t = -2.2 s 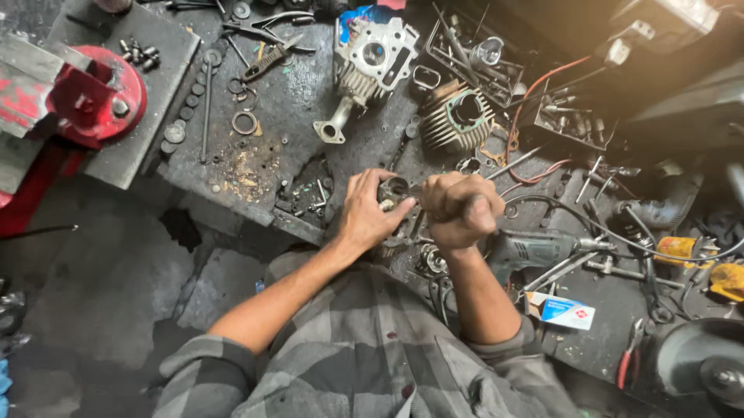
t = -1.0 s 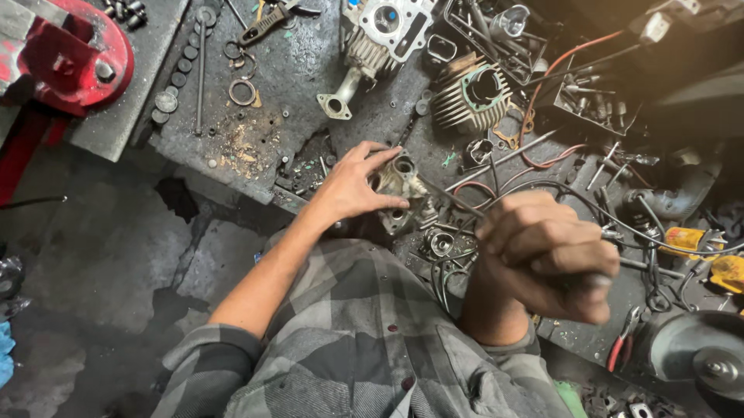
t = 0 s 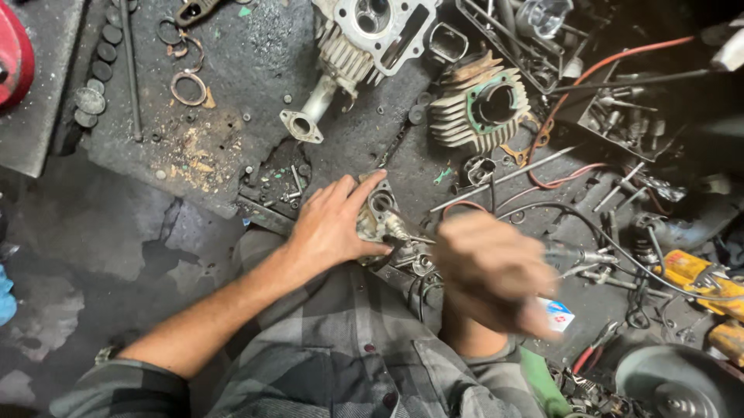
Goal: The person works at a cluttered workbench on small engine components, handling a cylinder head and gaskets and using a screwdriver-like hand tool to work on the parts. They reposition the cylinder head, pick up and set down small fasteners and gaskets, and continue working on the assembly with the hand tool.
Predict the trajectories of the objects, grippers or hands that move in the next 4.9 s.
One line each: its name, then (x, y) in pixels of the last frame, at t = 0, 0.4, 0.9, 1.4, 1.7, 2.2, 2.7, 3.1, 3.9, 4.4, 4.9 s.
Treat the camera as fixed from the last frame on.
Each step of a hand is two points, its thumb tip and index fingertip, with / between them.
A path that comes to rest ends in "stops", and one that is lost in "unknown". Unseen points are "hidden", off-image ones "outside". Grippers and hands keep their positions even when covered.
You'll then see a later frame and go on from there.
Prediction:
grimy finned cylinder head: (379, 221) (375, 219) (381, 223) (383, 225) (385, 227) (384, 226) (386, 225) (380, 218) (390, 226) (389, 220) (391, 235)
long green-handled screwdriver: (453, 253) (508, 266) (424, 223) (508, 274) (496, 281) (433, 237) (434, 252) (437, 255) (450, 255) (410, 254) (451, 272)
left hand: (385, 252)/(380, 167) (377, 253)/(376, 168) (386, 256)/(382, 174) (389, 259)/(384, 177) (392, 260)/(386, 179) (394, 256)/(385, 177) (390, 248)/(384, 176) (383, 236)/(369, 166) (390, 241)/(380, 175) (396, 241)/(378, 175) (373, 265)/(384, 178)
right hand: (567, 329)/(506, 295) (623, 352)/(543, 310) (566, 301)/(489, 283) (567, 310)/(508, 301) (575, 333)/(517, 309) (554, 320)/(493, 292) (507, 316)/(471, 298) (523, 307)/(484, 299) (527, 319)/(491, 302) (429, 302)/(427, 299) (507, 322)/(490, 313)

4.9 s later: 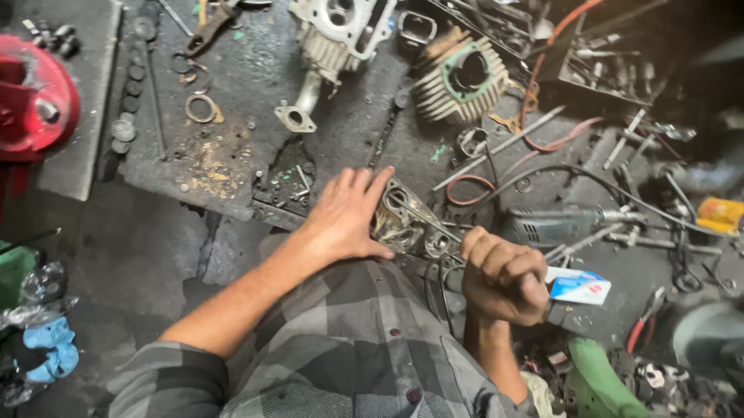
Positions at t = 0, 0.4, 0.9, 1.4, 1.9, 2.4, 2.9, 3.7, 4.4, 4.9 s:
grimy finned cylinder head: (400, 221) (398, 217) (395, 221) (399, 223) (383, 202) (381, 202) (378, 199) (383, 196) (379, 193) (378, 199)
long green-handled screwdriver: (460, 242) (439, 223) (426, 228) (467, 274) (494, 277) (489, 253) (397, 202) (460, 229) (473, 214) (381, 218)
left hand: (387, 253)/(385, 167) (383, 243)/(395, 173) (392, 254)/(378, 185) (396, 256)/(382, 189) (392, 238)/(358, 170) (393, 235)/(353, 167) (395, 233)/(351, 165) (394, 229)/(352, 162) (390, 227)/(348, 158) (391, 227)/(356, 162)
right hand: (523, 280)/(507, 276) (510, 275)/(510, 234) (486, 264)/(495, 270) (469, 326)/(487, 285) (592, 388)/(607, 348) (514, 292)/(524, 274) (460, 236)/(467, 235) (520, 315)/(494, 265) (433, 221)/(426, 205) (438, 237)/(416, 212)

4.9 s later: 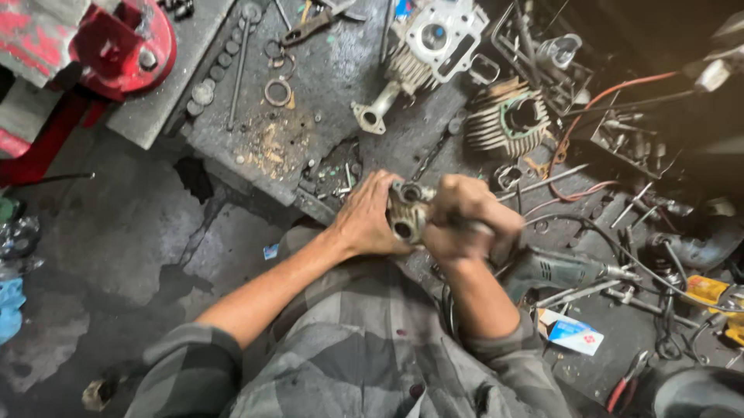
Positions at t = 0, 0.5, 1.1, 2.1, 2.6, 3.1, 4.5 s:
long green-handled screwdriver: (444, 216) (503, 242) (482, 231) (480, 235) (458, 225) (513, 250) (480, 234)
left hand: (415, 241)/(397, 174) (415, 245)/(397, 176) (416, 240)/(389, 170) (416, 244)/(395, 178) (415, 250)/(407, 182) (427, 229)/(415, 172) (418, 233)/(408, 176)
right hand: (499, 239)/(476, 217) (542, 281)/(512, 251) (531, 256)/(501, 243) (493, 241)/(485, 233) (546, 295)/(514, 268) (621, 331)/(604, 294) (553, 291)/(515, 262)

